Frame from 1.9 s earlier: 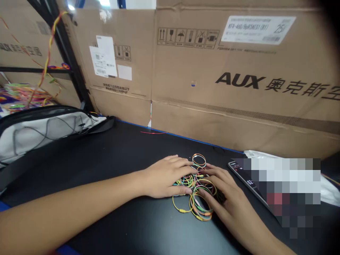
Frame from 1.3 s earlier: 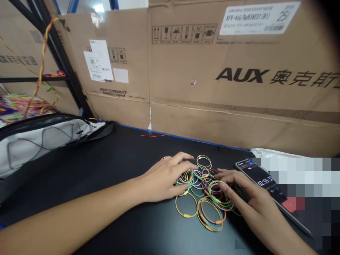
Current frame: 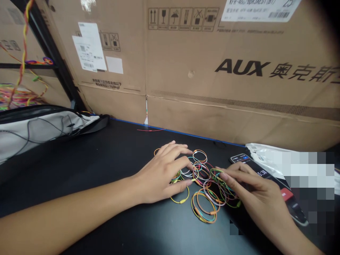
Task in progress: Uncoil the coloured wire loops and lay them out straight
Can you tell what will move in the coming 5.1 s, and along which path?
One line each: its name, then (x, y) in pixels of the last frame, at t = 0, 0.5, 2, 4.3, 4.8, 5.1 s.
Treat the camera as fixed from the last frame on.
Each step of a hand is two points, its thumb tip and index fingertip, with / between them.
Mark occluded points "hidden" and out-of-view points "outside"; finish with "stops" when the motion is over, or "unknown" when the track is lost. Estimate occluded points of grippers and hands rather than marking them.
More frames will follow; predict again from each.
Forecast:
pile of coloured wire loops: (201, 184) (197, 180) (195, 183) (192, 178) stops
yellow wire loop: hidden hidden hidden (208, 230) (229, 217) (279, 213)
left hand: (191, 185)/(192, 174) (211, 211)/(201, 194) (201, 182)/(199, 171) outside/(205, 247) (226, 241)/(203, 219) (216, 249)/(218, 206)
right hand: (221, 176)/(214, 171) (223, 198)/(209, 192) (221, 216)/(205, 202) unknown

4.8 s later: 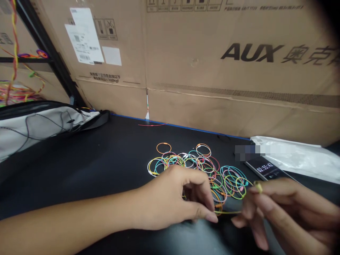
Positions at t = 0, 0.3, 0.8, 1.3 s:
yellow wire loop: (238, 211) (289, 205) hidden hidden
left hand: (235, 235)/(209, 212) (223, 241)/(224, 199) (210, 215)/(204, 209) (216, 205)/(218, 206)

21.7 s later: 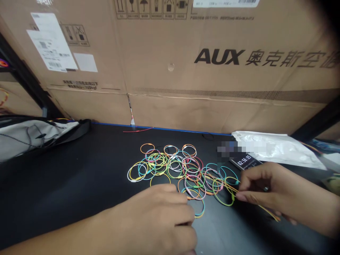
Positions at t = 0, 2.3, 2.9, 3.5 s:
yellow wire loop: (212, 183) (216, 197) (207, 190) (232, 202)
light green wire loop: (224, 193) (212, 223) (205, 223) (205, 223)
left hand: (199, 252)/(178, 244) (203, 247)/(190, 235) outside/(192, 235) (199, 236)/(188, 225)

